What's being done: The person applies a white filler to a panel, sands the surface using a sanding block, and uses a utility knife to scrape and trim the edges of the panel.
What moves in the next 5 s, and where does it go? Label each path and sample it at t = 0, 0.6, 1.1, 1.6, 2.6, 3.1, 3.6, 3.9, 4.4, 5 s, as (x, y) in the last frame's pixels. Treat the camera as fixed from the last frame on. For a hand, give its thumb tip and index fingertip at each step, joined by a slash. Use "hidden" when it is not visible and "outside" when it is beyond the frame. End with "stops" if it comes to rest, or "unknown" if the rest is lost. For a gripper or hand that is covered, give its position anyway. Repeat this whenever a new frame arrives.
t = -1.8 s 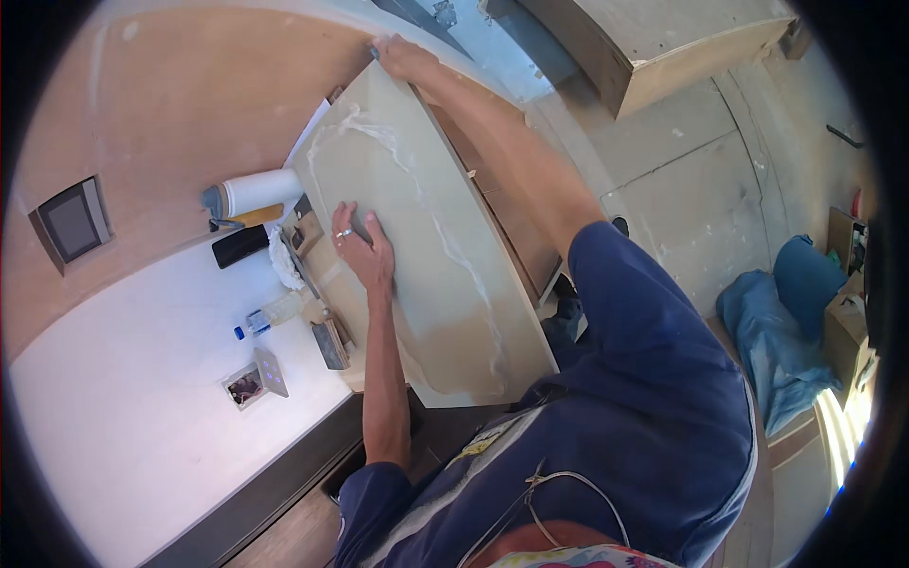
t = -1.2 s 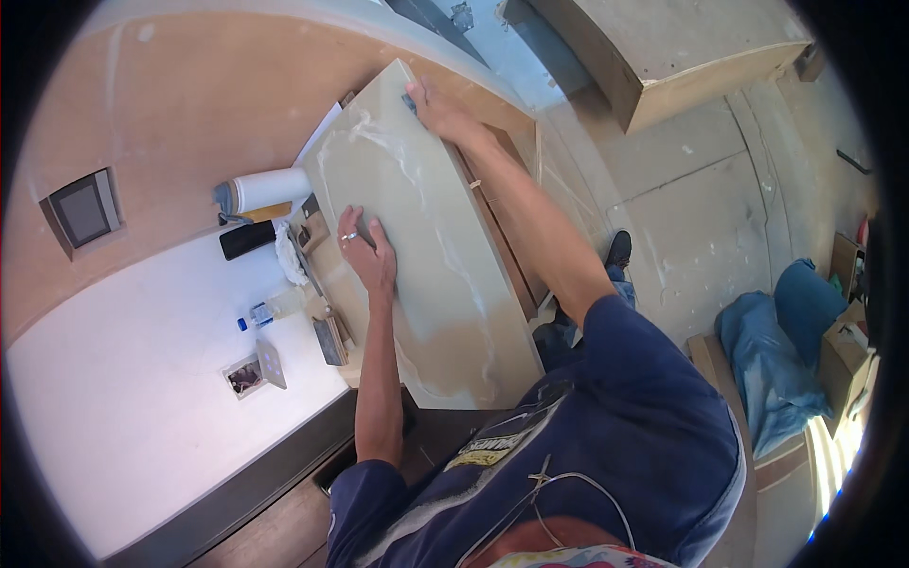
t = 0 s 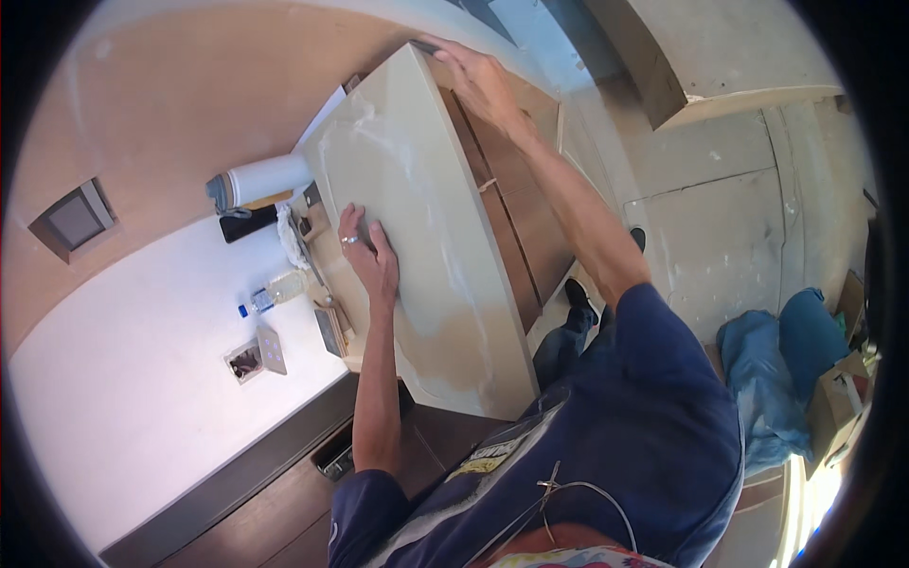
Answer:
folded dark gray sandpaper: (425, 45) (432, 41) (445, 7) (472, 121) (553, 361) (448, 421) (349, 347) (352, 336) (364, 357) (364, 357)
left hand: (374, 228)/(362, 213) (377, 221)/(362, 207) (380, 222)/(365, 207) (380, 219)/(365, 206) (376, 204)/(360, 190) (444, 403)/(458, 379) (344, 324)/(345, 312) (352, 313)/(343, 301) (384, 372)/(372, 364) (377, 309)/(368, 295)
right hand: (442, 55)/(427, 38) (407, 53)/(437, 28) (412, 18)/(448, 3) (445, 139)/(474, 92) (531, 359)/(567, 298) (443, 400)/(472, 354) (550, 350)/(567, 339) (541, 273)/(555, 262) (604, 381)/(600, 360) (647, 361)/(650, 342)

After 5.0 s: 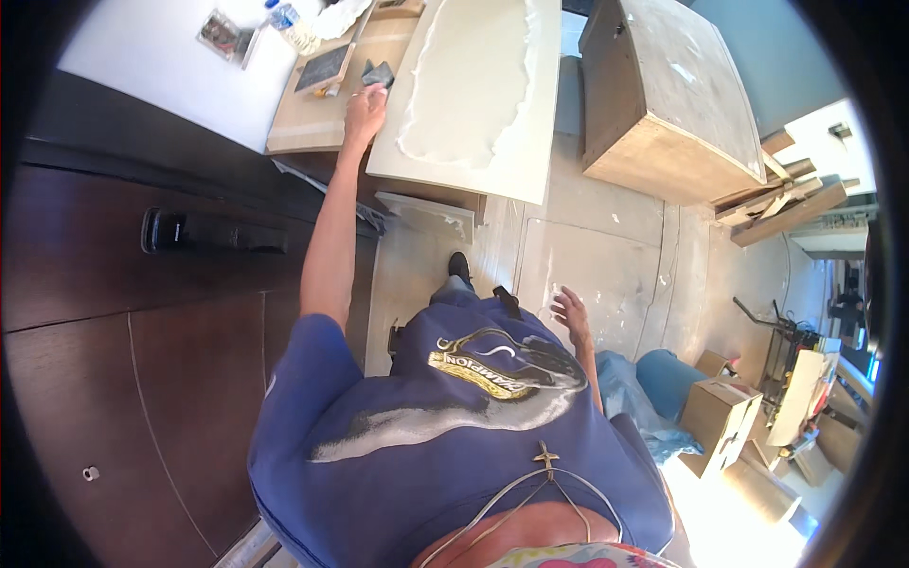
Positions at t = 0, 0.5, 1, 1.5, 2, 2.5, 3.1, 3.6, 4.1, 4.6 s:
large beige laminated panel: (472, 82) (472, 82) (481, 72) (482, 62) (405, 13) (410, 9) (459, 3) (455, 69) (444, 55) (445, 54)
left hand: (379, 93)/(377, 83) (341, 130)/(336, 121) (470, 200)/(476, 157) (485, 198)/(492, 152) (360, 136)/(332, 135) (354, 199)/(330, 216) (349, 203)/(351, 216) (381, 185)/(392, 186) (390, 200)/(406, 192) (376, 191)/(388, 183)
right hand: (561, 296)/(560, 288) (593, 323)/(596, 310) (560, 126)/(543, 124) (552, 116)/(539, 122) outside outside outside outside (353, 118)/(346, 101) (390, 71)/(380, 55)

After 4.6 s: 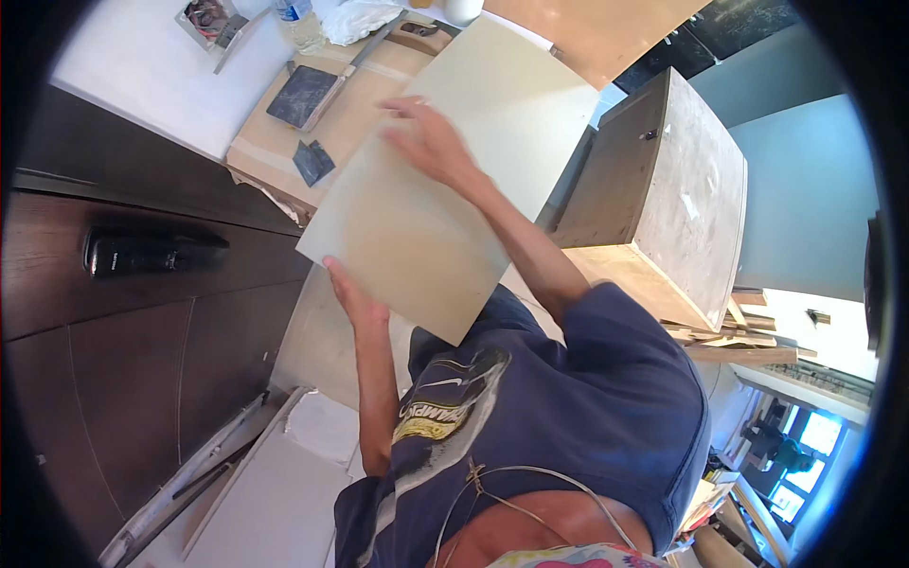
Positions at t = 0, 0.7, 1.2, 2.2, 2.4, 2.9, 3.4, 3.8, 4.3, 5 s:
large beige laminated panel: (454, 170) (401, 223) stops
left hand: (327, 258)/(344, 242) (294, 227)/(298, 219) (284, 212)/(281, 199) (364, 239)/(371, 230) (364, 240)/(372, 232) (359, 237)/(366, 227) (347, 228)/(357, 221) (345, 238)/(353, 231) (337, 233)/(342, 226) (351, 261)/(354, 250)
right hand: (386, 133)/(384, 106) (513, 222)/(521, 206) (504, 261)/(513, 247) (381, 240)/(386, 236) (381, 245)/(387, 242) (378, 240)/(387, 238) (367, 248)/(370, 243) (370, 245)/(375, 243) (365, 259)/(364, 249) (371, 261)/(379, 257)

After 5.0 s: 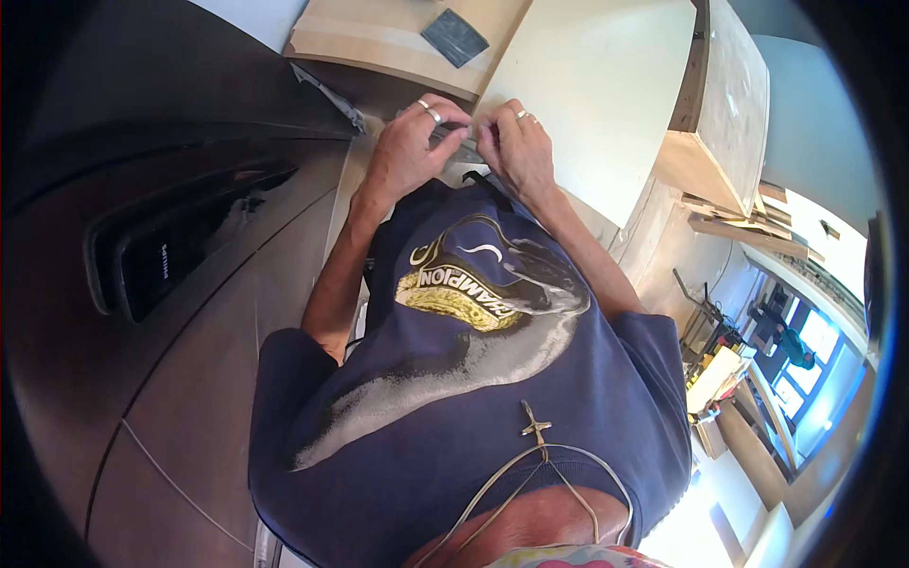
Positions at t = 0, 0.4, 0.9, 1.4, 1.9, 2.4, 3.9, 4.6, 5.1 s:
large beige laminated panel: (589, 92) (589, 92) (589, 92) (589, 92) (589, 92) (589, 92) (591, 27) outside outside
left hand: (463, 132)/(464, 120) (470, 134)/(468, 123) (467, 110)/(466, 105) (460, 130)/(462, 120) (459, 118)/(461, 108) (429, 117)/(430, 109) (552, 79)/(561, 72) outside outside
right hand: (479, 131)/(491, 126) (483, 137)/(494, 127) (472, 127)/(485, 121) (482, 125)/(487, 118) (468, 138)/(485, 126) (468, 120)/(477, 119) outside (665, 38)/(655, 38) (683, 58)/(676, 55)

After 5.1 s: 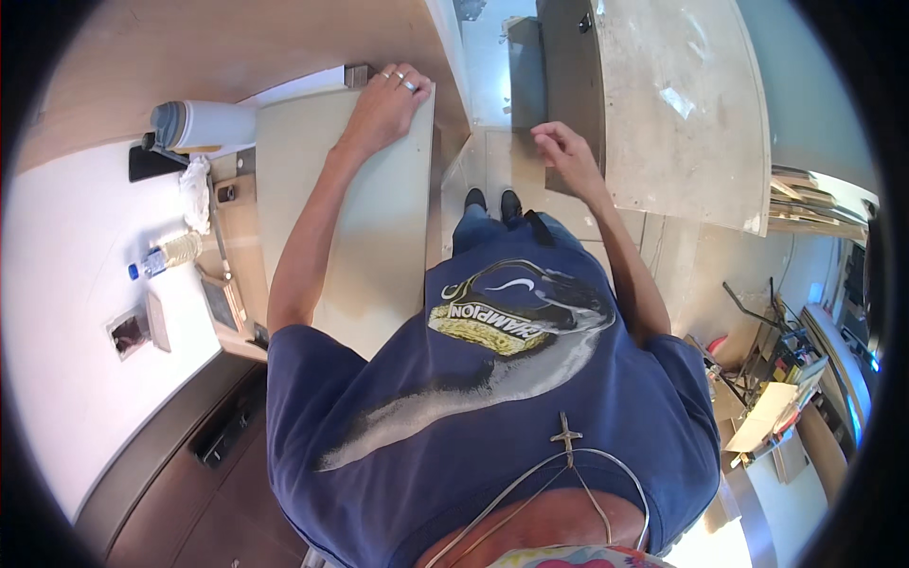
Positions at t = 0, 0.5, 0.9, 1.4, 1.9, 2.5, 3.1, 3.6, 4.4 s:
left hand: (423, 93)/(420, 89) (411, 83)/(413, 79) (410, 80)/(417, 72) (430, 91)/(429, 86) (424, 90)/(424, 85) stops
right hand: (539, 137)/(534, 134) (434, 110)/(437, 97) (434, 97)/(440, 91) (459, 101)/(461, 93) (436, 100)/(441, 91) (434, 97)/(438, 91) (445, 94)/(441, 90) (446, 91)/(441, 87) (432, 101)/(440, 93)

